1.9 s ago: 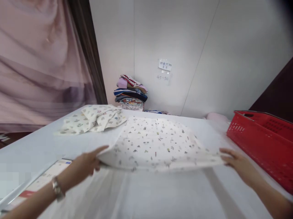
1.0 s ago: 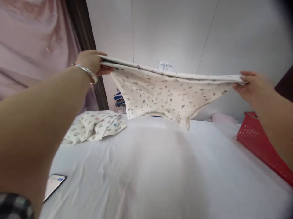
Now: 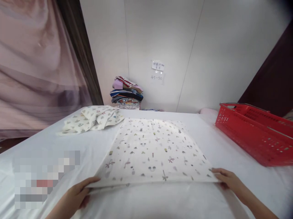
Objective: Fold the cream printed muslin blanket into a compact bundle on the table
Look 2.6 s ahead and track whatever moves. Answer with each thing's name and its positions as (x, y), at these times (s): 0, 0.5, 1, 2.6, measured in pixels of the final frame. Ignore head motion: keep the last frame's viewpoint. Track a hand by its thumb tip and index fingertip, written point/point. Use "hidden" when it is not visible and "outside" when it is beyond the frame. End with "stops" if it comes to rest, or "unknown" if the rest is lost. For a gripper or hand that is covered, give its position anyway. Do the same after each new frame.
right hand: (215, 172)/(213, 170) (196, 170)/(192, 162) (185, 171)/(183, 161) (182, 128)/(182, 127)

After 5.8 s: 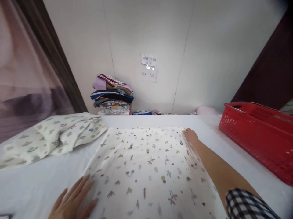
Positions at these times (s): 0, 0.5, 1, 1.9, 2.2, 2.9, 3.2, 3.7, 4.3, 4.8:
cream printed muslin blanket: (146, 168) (146, 169) (148, 169) (145, 166) (145, 166) (144, 166) (145, 168) (144, 167) (142, 172) (140, 166)
left hand: (88, 202)/(93, 181) (109, 143)/(109, 138) (118, 128)/(118, 129) (122, 127)/(121, 128) (122, 127)/(122, 128) (124, 131)/(123, 126) (122, 148)/(119, 140) (112, 157)/(112, 147) (113, 156)/(112, 146) outside
right hand: (184, 131)/(185, 132) (183, 133)/(185, 133) (185, 132)/(186, 133) (164, 128)/(164, 127) (166, 127)/(166, 129) (163, 128)/(163, 125) (161, 141)/(162, 135) (177, 138)/(179, 135) (202, 153)/(200, 152) (227, 194)/(223, 191)

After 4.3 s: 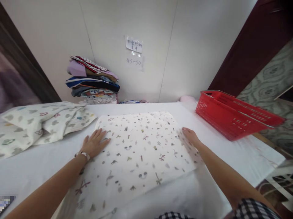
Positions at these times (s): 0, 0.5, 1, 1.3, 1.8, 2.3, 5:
cream printed muslin blanket: (137, 148) (135, 145) (135, 145) (135, 145) (136, 144) (138, 145) (148, 148)
left hand: (108, 140)/(105, 132) (123, 211)/(131, 188) (124, 207)/(129, 187) (124, 206)/(128, 186) (123, 206)/(128, 188) (123, 206)/(127, 188) outside/(59, 209)
right hand: (183, 129)/(182, 129) (197, 152)/(195, 151) (186, 141)/(187, 139) (186, 140)/(187, 138) (188, 137)/(189, 139) (186, 134)/(186, 136) unknown

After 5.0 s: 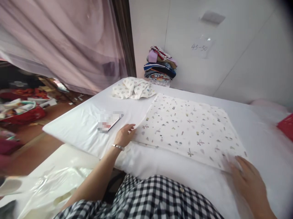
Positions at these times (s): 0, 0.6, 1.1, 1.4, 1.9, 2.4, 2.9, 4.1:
cream printed muslin blanket: (189, 123) (188, 125) (184, 122) (183, 123) (183, 122) (181, 122) (178, 121) (176, 118)
left hand: (135, 129)/(136, 126) (143, 142)/(146, 138) (154, 141)/(155, 142) (158, 146)/(159, 147) (172, 148)/(174, 149) (172, 150)/(172, 153) (171, 151)/(171, 153) (161, 139)/(170, 140)

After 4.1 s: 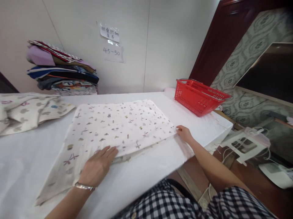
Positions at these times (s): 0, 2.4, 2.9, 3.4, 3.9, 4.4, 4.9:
cream printed muslin blanket: (118, 127) (126, 130) (128, 129) (124, 129) stops
left hand: (105, 160)/(117, 153) (77, 113)/(72, 116) (82, 109)/(77, 110) (95, 115)/(87, 112) stops

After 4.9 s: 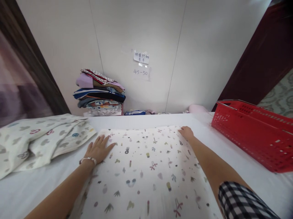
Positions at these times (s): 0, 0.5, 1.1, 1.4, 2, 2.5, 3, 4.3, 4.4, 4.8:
right hand: (180, 131)/(181, 130) (171, 143)/(168, 144) (181, 129)/(179, 130) (180, 131)/(180, 131) (181, 128)/(180, 128) (171, 157)/(167, 151) (180, 127)/(179, 130) (183, 132)/(183, 132) (182, 131)/(183, 131) (194, 144)/(195, 137)

